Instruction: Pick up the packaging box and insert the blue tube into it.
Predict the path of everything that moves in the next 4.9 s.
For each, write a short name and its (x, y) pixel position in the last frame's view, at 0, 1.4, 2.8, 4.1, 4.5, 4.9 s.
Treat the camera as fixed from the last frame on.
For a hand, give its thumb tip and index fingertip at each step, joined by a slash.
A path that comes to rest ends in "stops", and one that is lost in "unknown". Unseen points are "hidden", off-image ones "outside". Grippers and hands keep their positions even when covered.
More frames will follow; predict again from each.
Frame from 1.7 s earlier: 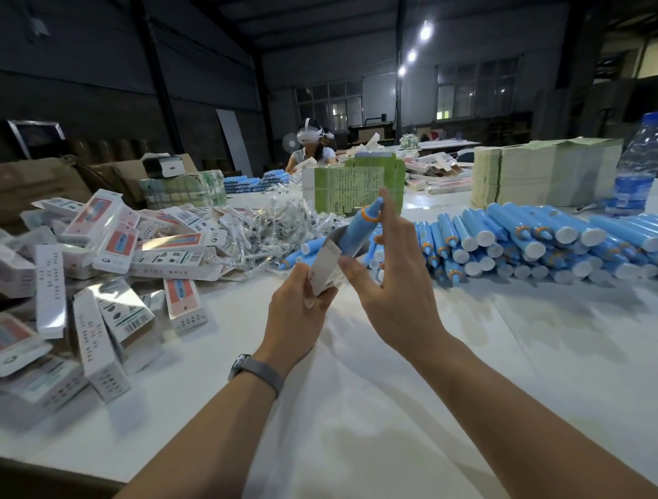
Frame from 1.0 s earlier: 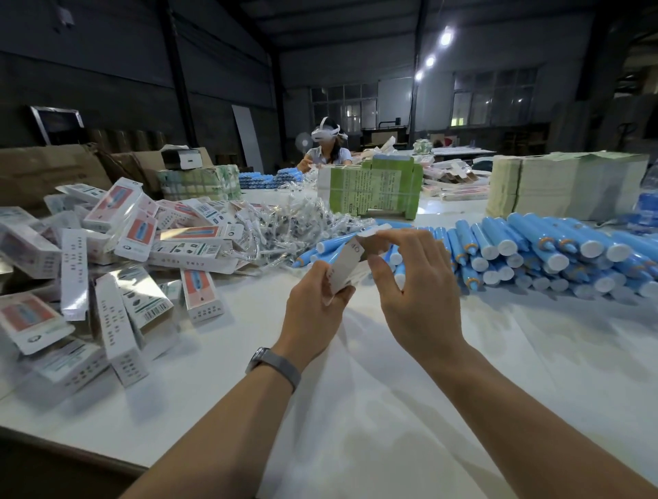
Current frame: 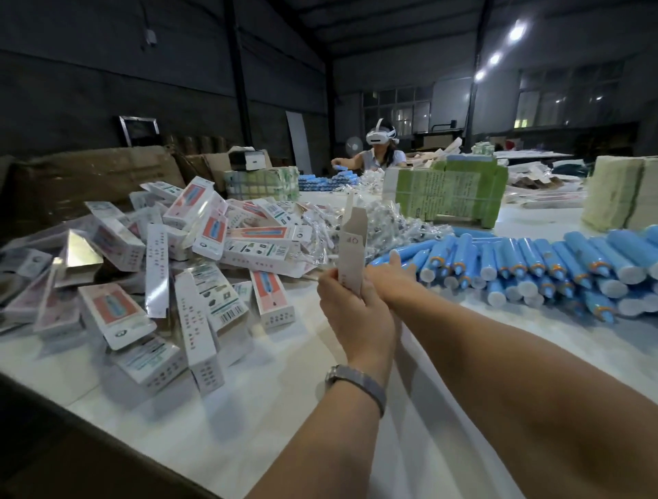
white packaging box: (353, 255) (439, 287) (518, 329) (509, 334) stops
left hand: (360, 275)/(344, 272) (443, 308)/(423, 301) (494, 287)/(497, 236) (473, 285)/(487, 237) (479, 290)/(484, 245) (497, 291)/(496, 239)
right hand: (361, 285)/(364, 284) (518, 285)/(523, 278) (528, 262)/(549, 237) (518, 265)/(512, 253) (525, 256)/(519, 242) (525, 257)/(513, 248)

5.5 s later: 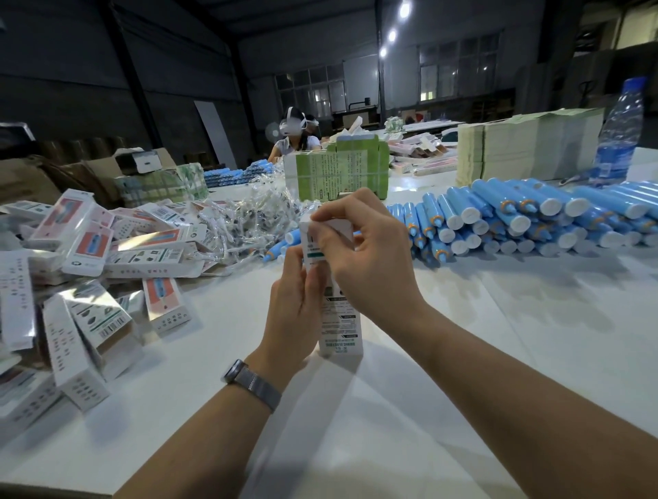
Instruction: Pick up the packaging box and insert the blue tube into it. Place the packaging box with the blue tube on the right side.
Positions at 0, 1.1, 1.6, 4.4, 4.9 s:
white packaging box: (335, 291) (347, 283) (344, 283) outside hidden
left hand: (317, 254)/(331, 243) (319, 258)/(327, 257) (316, 257)/(325, 253) unknown
right hand: (312, 223)/(311, 220) (322, 213)/(307, 213) (319, 217)/(320, 211) unknown

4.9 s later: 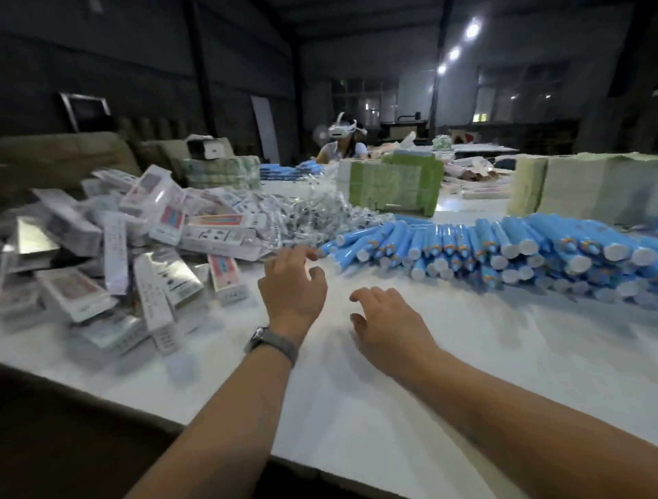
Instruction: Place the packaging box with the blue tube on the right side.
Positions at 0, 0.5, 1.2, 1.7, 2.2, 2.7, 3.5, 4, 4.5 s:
white packaging box: (226, 277) (224, 263) (385, 254) (346, 253) (343, 244) (342, 240) (357, 246) (360, 249) (354, 245)
blue tube: hidden hidden hidden hidden (397, 236) (388, 211) (407, 166) (393, 189) hidden
left hand: (311, 270)/(314, 258) (254, 271)/(258, 262) (373, 294)/(376, 264) (349, 263)/(342, 264) (351, 266)/(336, 264) (347, 266)/(332, 264) (358, 268)/(342, 268) stops
right hand: (353, 310)/(349, 292) (347, 310)/(347, 296) (382, 272)/(380, 266) (386, 279)/(377, 254) (397, 255)/(386, 240) (392, 196)/(400, 190) (424, 139)/(458, 101) (397, 171)/(423, 139) (368, 226)/(362, 216)

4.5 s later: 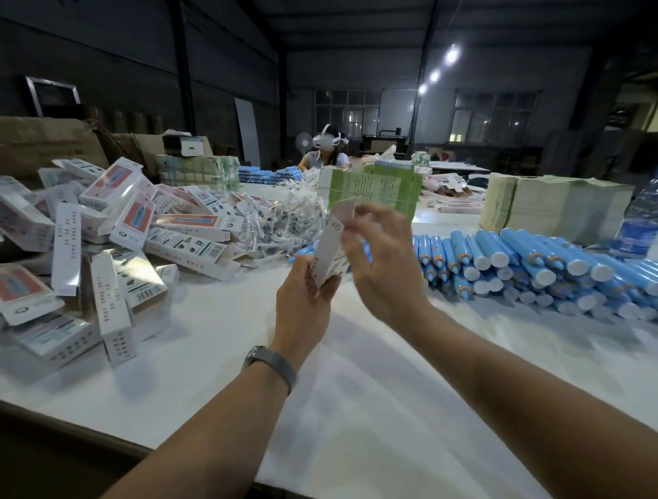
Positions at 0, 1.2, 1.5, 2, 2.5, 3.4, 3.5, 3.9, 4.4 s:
white packaging box: (332, 250) (272, 232) (308, 234) (327, 238) (330, 243) (332, 267) stops
left hand: (334, 275)/(320, 277) (279, 255)/(266, 254) (314, 262)/(299, 262) (328, 268)/(310, 269) (334, 269)/(318, 271) (318, 244)/(327, 235) (318, 243)/(312, 214) (319, 246)/(322, 211) (319, 236)/(324, 219)
right hand: (347, 231)/(341, 221) (271, 259)/(277, 266) (313, 231)/(303, 234) (352, 195)/(366, 168) (351, 213)/(353, 210) (334, 239)/(348, 204) (331, 238)/(344, 202) (333, 239)/(350, 201) (335, 245)/(339, 215)

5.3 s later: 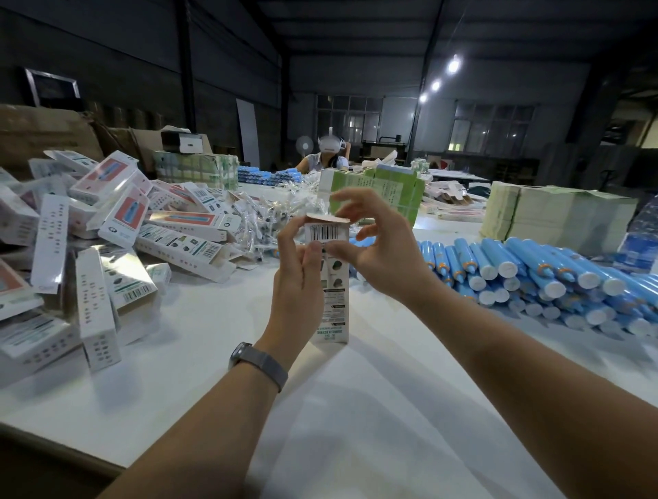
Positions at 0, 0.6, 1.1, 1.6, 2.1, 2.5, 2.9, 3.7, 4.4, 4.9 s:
white packaging box: (330, 278) (333, 280) (330, 282) (333, 281) (334, 278) (332, 280) (332, 280) (333, 280) (334, 280) (356, 286)
left hand: (317, 238)/(318, 214) (314, 240)/(322, 217) (318, 240)/(320, 213) (325, 248)/(322, 210) (328, 247)/(321, 210) (325, 248)/(321, 217) (326, 247)/(327, 220) (326, 246)/(320, 209) (327, 252)/(317, 215) (320, 271)/(332, 242)
right hand: (323, 245)/(332, 202) (326, 225)/(332, 229) (322, 222)/(315, 220) (330, 220)/(327, 221) (326, 209)/(321, 213) (326, 212)/(318, 219) (338, 230)/(338, 215) (341, 227)/(336, 214) (341, 240)/(337, 218) (332, 255)/(366, 198)

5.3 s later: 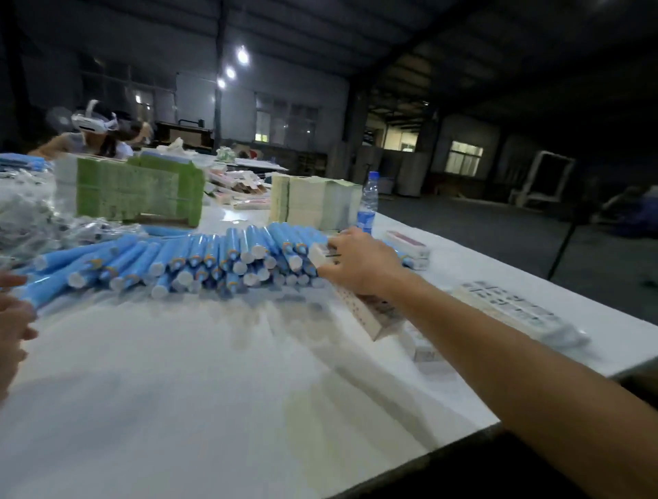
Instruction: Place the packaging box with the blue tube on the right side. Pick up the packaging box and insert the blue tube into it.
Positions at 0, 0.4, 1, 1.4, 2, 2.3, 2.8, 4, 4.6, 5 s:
white packaging box: (244, 311) (367, 316) (491, 321) hidden hidden hidden hidden hidden hidden hidden
blue tube: hidden hidden hidden hidden hidden hidden hidden (265, 228) (136, 193) (87, 157)

